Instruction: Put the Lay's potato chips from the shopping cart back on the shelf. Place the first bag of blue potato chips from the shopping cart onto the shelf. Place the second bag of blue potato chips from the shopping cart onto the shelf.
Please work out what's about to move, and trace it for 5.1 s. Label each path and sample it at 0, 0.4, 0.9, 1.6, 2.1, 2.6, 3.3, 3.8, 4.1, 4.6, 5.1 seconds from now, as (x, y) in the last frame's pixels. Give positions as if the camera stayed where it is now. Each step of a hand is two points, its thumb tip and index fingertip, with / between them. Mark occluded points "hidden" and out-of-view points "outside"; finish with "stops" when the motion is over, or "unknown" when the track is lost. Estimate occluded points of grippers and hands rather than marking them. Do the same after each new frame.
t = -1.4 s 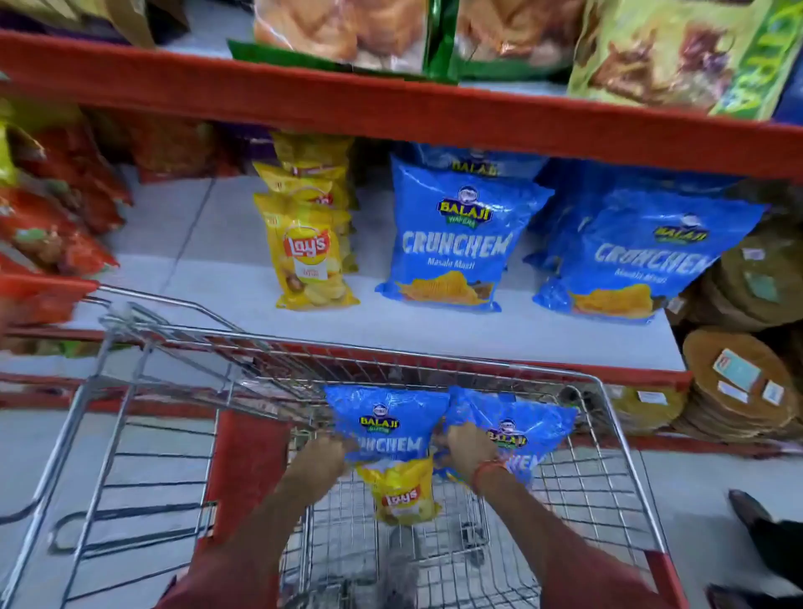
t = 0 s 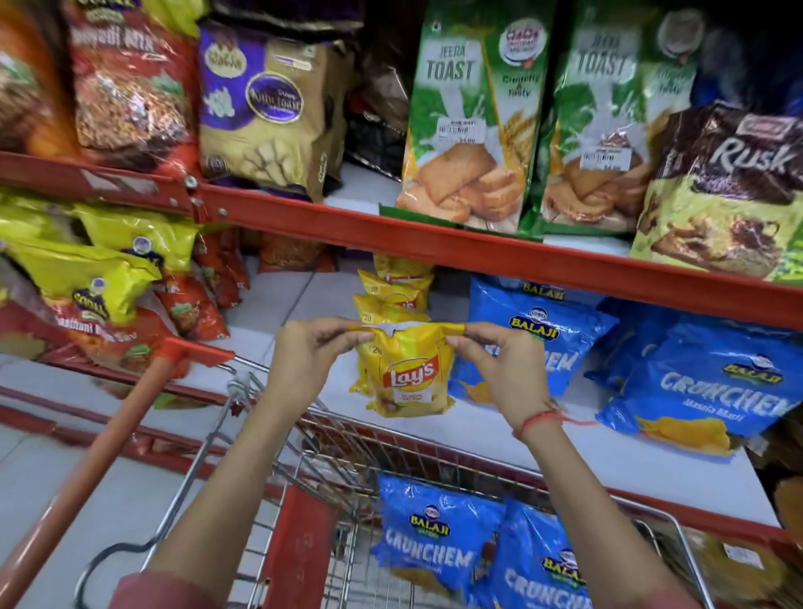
yellow Lay's chips bag: (410, 370) (407, 386) stops
blue Balaji Crunchem chips bag: (430, 536) (430, 536) (430, 536) (435, 562) (478, 551) (599, 422) (564, 414) (571, 411) stops
blue Balaji Crunchem chips bag: (542, 571) (542, 571) (542, 571) (542, 571) (542, 571) (542, 571) (542, 571) (542, 571) (596, 579) (608, 595) (790, 556)
left hand: (367, 337)/(373, 332) (373, 363)/(371, 355) (400, 452)/(392, 449) (380, 519)/(387, 485) (407, 496)/(406, 492) (526, 347)/(522, 345) (516, 356)/(498, 343) (526, 488)/(514, 476) (512, 530)/(505, 515) (516, 564)/(512, 548) (647, 468)/(640, 454)
right hand: (451, 339)/(453, 332) (442, 354)/(438, 354) (495, 463)/(499, 467) (486, 536)/(485, 536) (553, 499)/(554, 502) (708, 365)/(708, 367) (643, 370)/(652, 350) (617, 523)/(621, 517) (631, 557)/(621, 524) (640, 562)/(638, 556) outside

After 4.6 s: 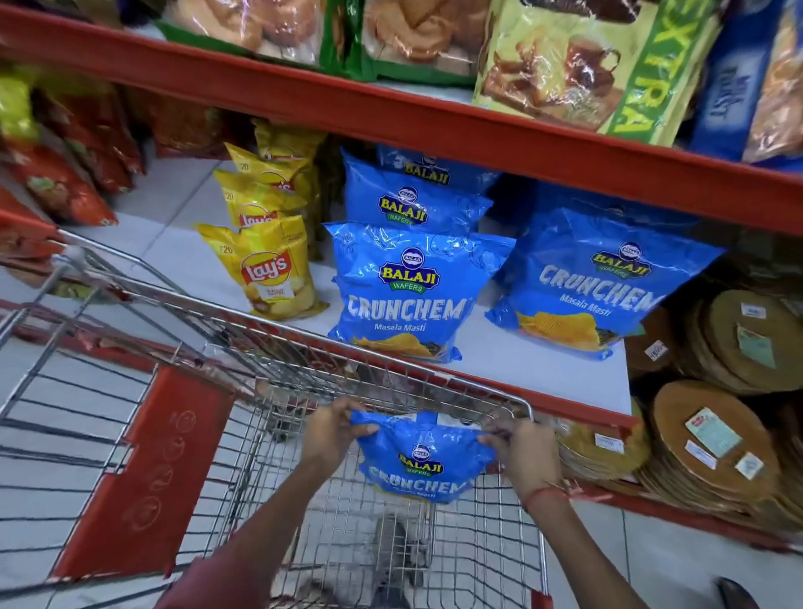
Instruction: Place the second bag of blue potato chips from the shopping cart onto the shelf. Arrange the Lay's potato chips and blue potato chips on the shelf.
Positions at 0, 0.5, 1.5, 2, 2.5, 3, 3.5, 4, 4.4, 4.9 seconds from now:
yellow Lay's chips bag: (266, 269) (266, 269) (266, 269) (266, 269) (237, 259) stops
blue Balaji Crunchem chips bag: (408, 293) (408, 293) (408, 293) (408, 293) (408, 293) (408, 293) (392, 293) (376, 288) (369, 284) (369, 284)
blue Balaji Crunchem chips bag: (423, 457) (503, 395) (579, 338) (592, 341) (592, 341) (592, 341) (592, 341) (592, 341) (579, 342) (588, 339)
left hand: (369, 436)/(363, 422) (438, 336)/(426, 320) (526, 280)/(518, 251) (209, 238)/(206, 213) (195, 215)/(199, 211) (263, 198)/(266, 185) (338, 213)/(334, 216) (357, 200)/(355, 185) (525, 267)/(528, 249) (547, 268)/(547, 256)
right hand: (481, 437)/(482, 433) (607, 344)/(609, 341) (633, 269)/(635, 268) (307, 215)/(312, 201) (278, 230)/(285, 213) (350, 221)/(364, 190) (468, 255)/(471, 236) (477, 256)/(487, 233) (648, 294)/(668, 266) (713, 319)/(719, 305)

